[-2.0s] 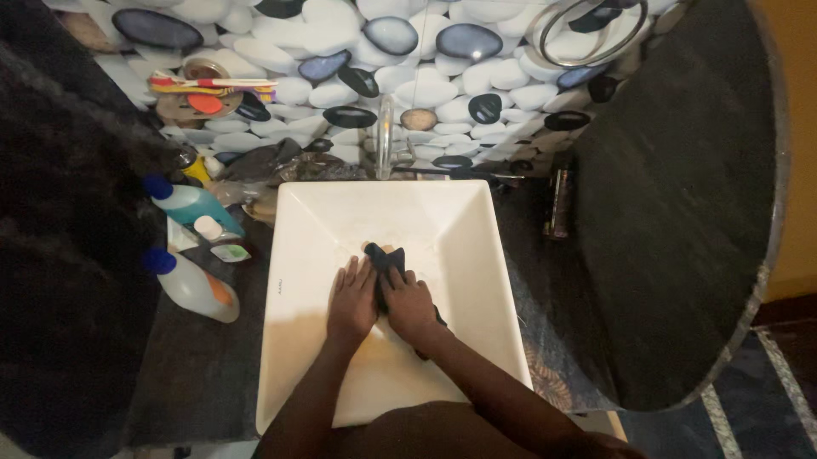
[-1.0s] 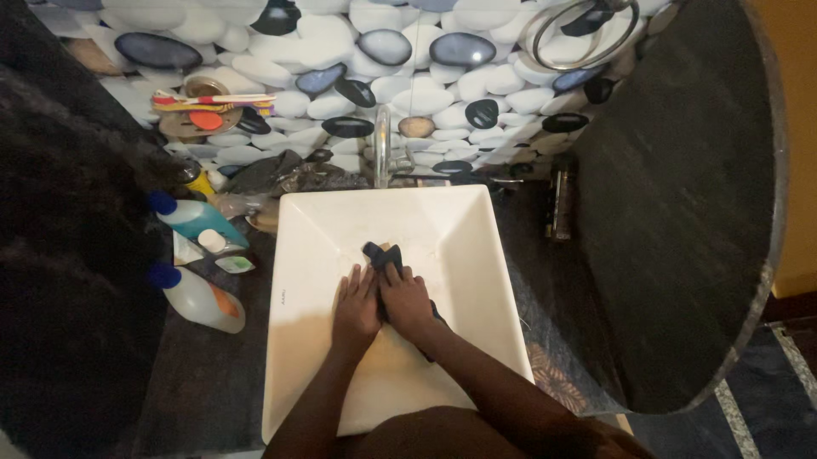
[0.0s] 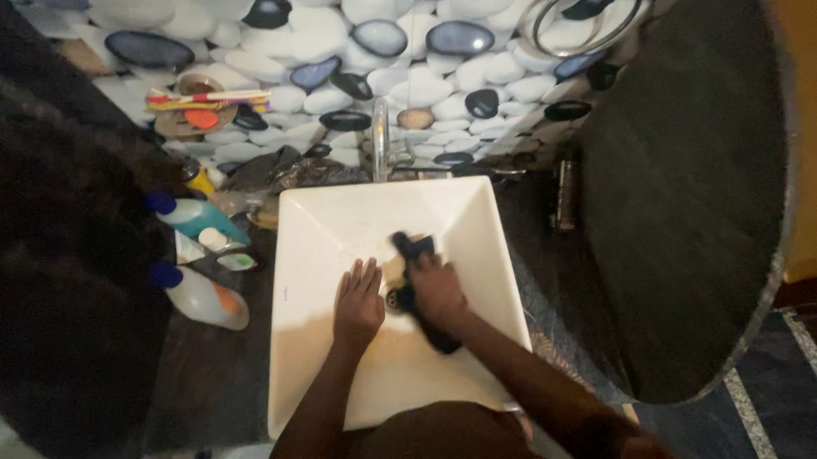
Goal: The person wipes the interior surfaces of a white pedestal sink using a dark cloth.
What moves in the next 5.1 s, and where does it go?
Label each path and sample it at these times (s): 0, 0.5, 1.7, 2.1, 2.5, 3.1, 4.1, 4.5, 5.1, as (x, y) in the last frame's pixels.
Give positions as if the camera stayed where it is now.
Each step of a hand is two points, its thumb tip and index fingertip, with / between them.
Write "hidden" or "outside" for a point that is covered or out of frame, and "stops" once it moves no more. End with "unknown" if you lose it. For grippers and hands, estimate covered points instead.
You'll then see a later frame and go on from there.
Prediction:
dark cloth: (416, 292) (410, 300) (409, 290) (399, 293) (411, 288) (398, 292) (418, 284) (421, 285) (427, 287)
right hand: (421, 288)/(416, 269) (417, 305)/(408, 277) (411, 286)/(408, 256) (404, 298)/(397, 267) (406, 286)/(408, 257) (397, 289)/(392, 261) (424, 276)/(421, 249) (426, 275)/(427, 247) (438, 283)/(432, 249)

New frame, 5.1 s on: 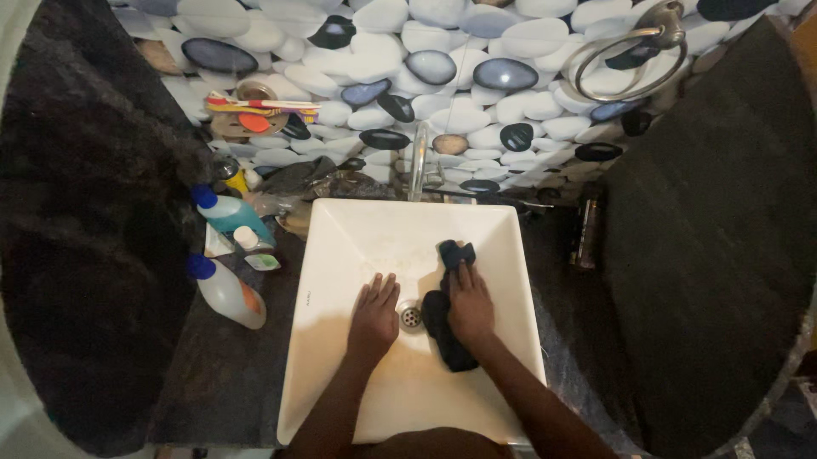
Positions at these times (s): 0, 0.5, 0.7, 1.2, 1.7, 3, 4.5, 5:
dark cloth: (447, 306) (446, 308) (435, 309) (438, 310) (439, 307) (432, 315) (440, 311) (442, 310)
right hand: (458, 303)/(456, 269) (454, 305)/(453, 275) (433, 304)/(436, 276) (441, 312)/(437, 284) (440, 298)/(442, 272) (440, 307)/(435, 281) (447, 307)/(441, 276) (450, 309)/(445, 279)

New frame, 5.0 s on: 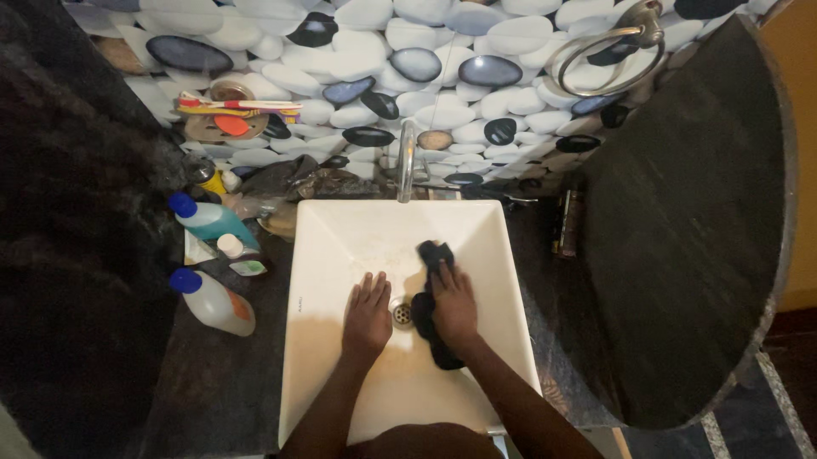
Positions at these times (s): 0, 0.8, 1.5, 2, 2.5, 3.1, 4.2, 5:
dark cloth: (434, 305) (417, 302) (401, 303) (399, 307) (386, 307) stops
left hand: (386, 308)/(386, 282) (393, 302)/(386, 280) (419, 299)/(414, 271) (417, 297)/(410, 280) (406, 297)/(390, 274) (398, 303)/(390, 278) (387, 302)/(375, 279) (396, 300)/(394, 286)
right hand: (442, 303)/(436, 274) (415, 307)/(417, 271) (432, 297)/(432, 270) (432, 300)/(429, 272) (437, 302)/(431, 271) (441, 302)/(430, 272) (437, 307)/(428, 282) (437, 308)/(430, 287)

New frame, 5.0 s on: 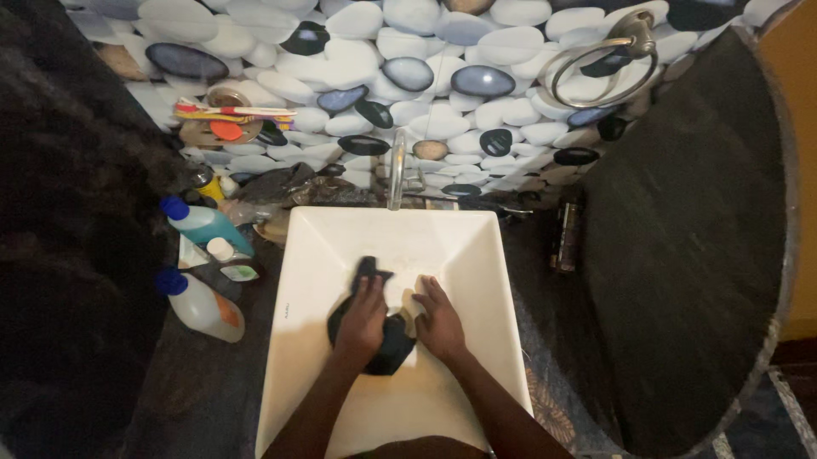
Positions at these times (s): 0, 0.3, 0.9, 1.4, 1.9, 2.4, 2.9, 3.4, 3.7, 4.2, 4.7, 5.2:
left hand: (381, 309)/(380, 295) (363, 305)/(361, 281) (365, 309)/(367, 284) (368, 304)/(363, 282) (389, 308)/(378, 284) (395, 306)/(388, 280) (398, 319)/(403, 294) (402, 316)/(403, 292) (364, 305)/(362, 286) (363, 298)/(360, 278) stops

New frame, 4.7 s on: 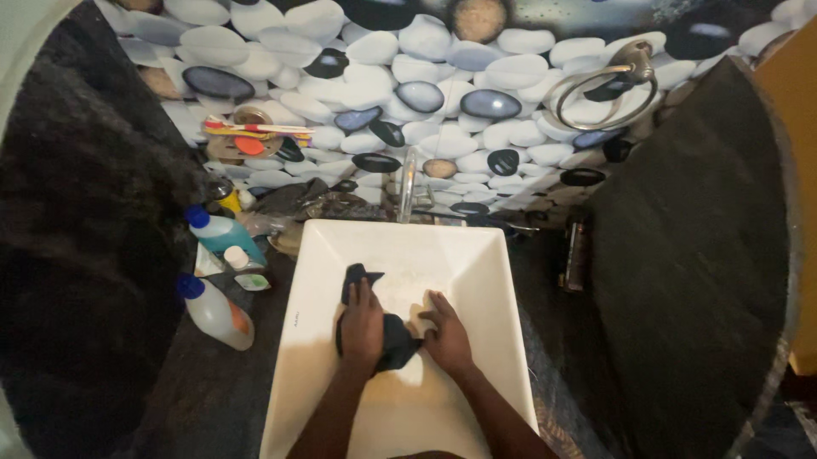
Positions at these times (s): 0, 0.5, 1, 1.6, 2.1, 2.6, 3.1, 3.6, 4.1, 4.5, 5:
dark cloth: (373, 325) (374, 326) (381, 330) (371, 326) (382, 330) (389, 335) (390, 336) (378, 331) (387, 332) (389, 333) (399, 337)
left hand: (371, 313)/(367, 292) (375, 311)/(373, 292) (388, 320)/(389, 302) (369, 313)/(368, 287) (381, 319)/(383, 288) (394, 329)/(401, 300) (401, 329)/(406, 313) (386, 321)/(387, 306) (395, 322)/(395, 309) (400, 328)/(402, 303) (410, 329)/(415, 301)

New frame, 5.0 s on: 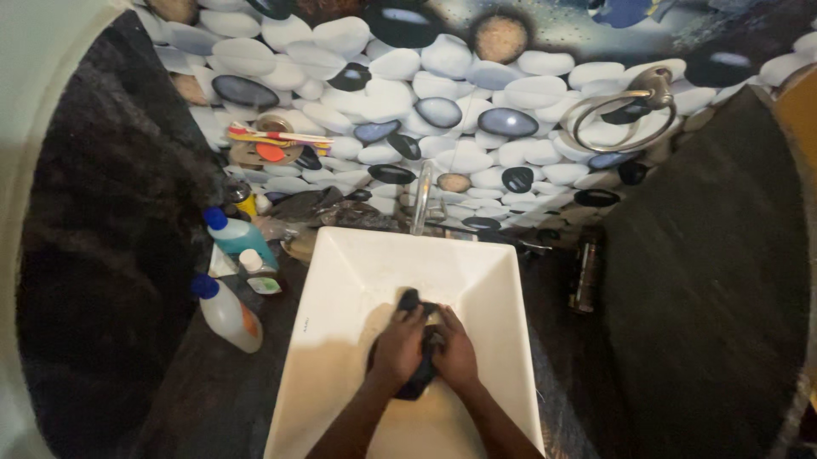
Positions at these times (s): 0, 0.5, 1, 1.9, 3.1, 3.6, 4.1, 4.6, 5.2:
dark cloth: (403, 347) (390, 342) (387, 341) (402, 345) (428, 343) (416, 346) (407, 342) (407, 343) (417, 353)
left hand: (415, 340)/(422, 312) (393, 326)/(393, 303) (382, 324)/(383, 301) (383, 299)/(399, 287) (375, 324)/(376, 305) stops
right hand: (439, 346)/(430, 328) (439, 346)/(428, 329) (440, 345)/(430, 329) (395, 353)/(407, 309) (440, 333)/(439, 309) (426, 336)/(421, 315) (406, 338)/(405, 318) (409, 337)/(402, 317) (431, 351)/(422, 327)

